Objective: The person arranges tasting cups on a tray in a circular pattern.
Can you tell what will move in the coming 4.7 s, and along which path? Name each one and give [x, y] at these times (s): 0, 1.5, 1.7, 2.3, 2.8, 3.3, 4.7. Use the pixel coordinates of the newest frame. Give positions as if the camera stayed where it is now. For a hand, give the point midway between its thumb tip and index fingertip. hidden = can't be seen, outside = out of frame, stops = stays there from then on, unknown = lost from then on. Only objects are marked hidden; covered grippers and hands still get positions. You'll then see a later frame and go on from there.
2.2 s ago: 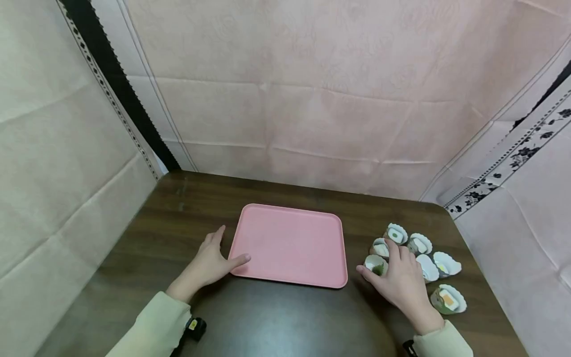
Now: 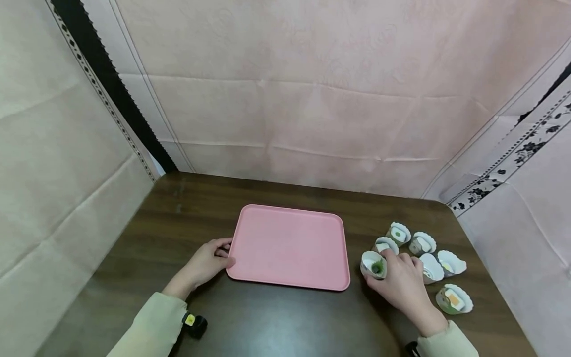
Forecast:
white paper cup with green food: [373, 265] [311, 230] [308, 229] [300, 223] [294, 214] stops
right hand: [371, 265] [309, 229] [306, 230] [300, 224] [294, 218] [294, 219] [384, 249]

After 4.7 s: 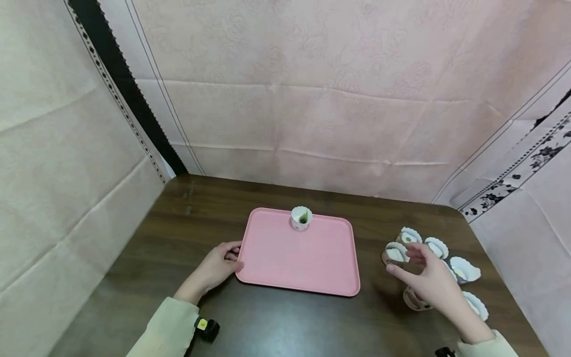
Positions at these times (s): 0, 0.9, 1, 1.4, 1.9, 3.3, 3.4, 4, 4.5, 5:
paper cup with red-centered sushi: [418, 298] [418, 298] [420, 295] [419, 293] [416, 290] [346, 244] [342, 242] [331, 241] [324, 232] [321, 227]
right hand: [395, 254] [410, 281] [409, 282] [408, 289] [404, 286] [338, 242] [334, 241] [324, 239] [319, 234] [315, 228]

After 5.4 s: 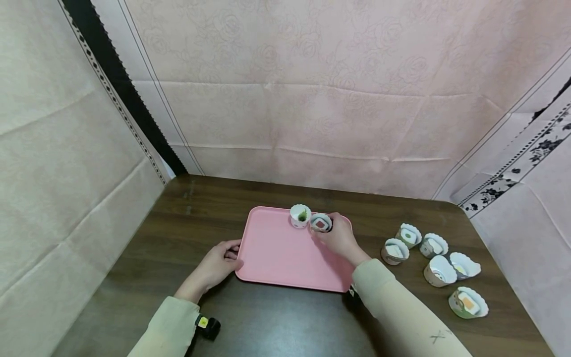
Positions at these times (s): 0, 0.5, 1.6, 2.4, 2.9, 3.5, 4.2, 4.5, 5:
brown paper cup with pale sushi: [395, 252] [395, 252] [395, 252] [396, 249] [395, 249] [395, 249] [364, 239] [351, 238] [340, 239]
right hand: [318, 226] [325, 225] [398, 242] [391, 250] [390, 252] [388, 250] [360, 240] [348, 240] [337, 240]

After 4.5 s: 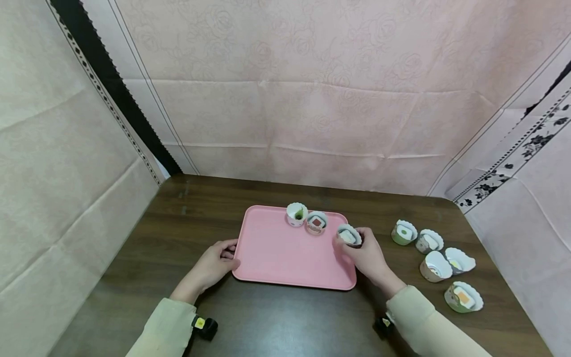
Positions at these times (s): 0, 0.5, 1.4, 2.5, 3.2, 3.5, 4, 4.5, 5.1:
brown paper cup with pale sushi: [348, 236] [337, 237] [334, 238] stops
right hand: [344, 238] [333, 238] [330, 239] [329, 238] [388, 245] [427, 259] [465, 277] [462, 290] [457, 294]

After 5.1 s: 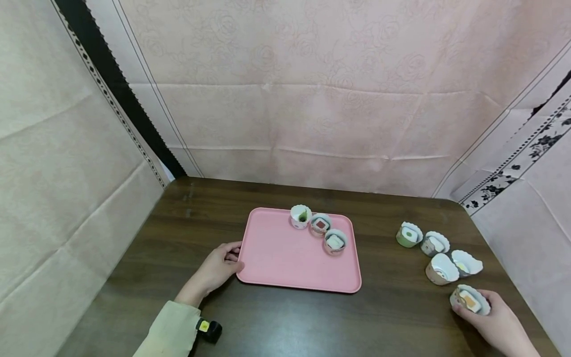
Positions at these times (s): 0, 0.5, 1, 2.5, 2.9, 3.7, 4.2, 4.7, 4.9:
green paper cup with orange-centered sushi: [470, 300] [469, 292] [449, 273] [342, 268] [342, 270] [334, 265] stops
right hand: [465, 297] [464, 289] [441, 274] [335, 269] [337, 271] [334, 270] stops

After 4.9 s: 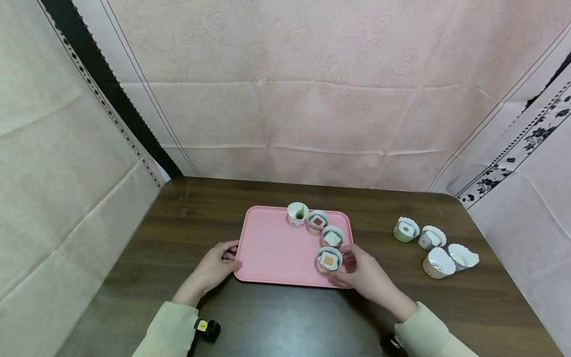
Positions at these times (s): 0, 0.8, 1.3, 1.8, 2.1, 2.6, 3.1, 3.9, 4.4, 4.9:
paper cup with swirl-patterned food: [439, 263] [439, 263] [439, 263] [439, 263] [436, 262] [430, 260] [429, 261] [420, 256] [384, 252] [342, 259]
right hand: [333, 264] [411, 260] [447, 267] [445, 267] [440, 265] [431, 264] [425, 267] [414, 259] [378, 253] [335, 262]

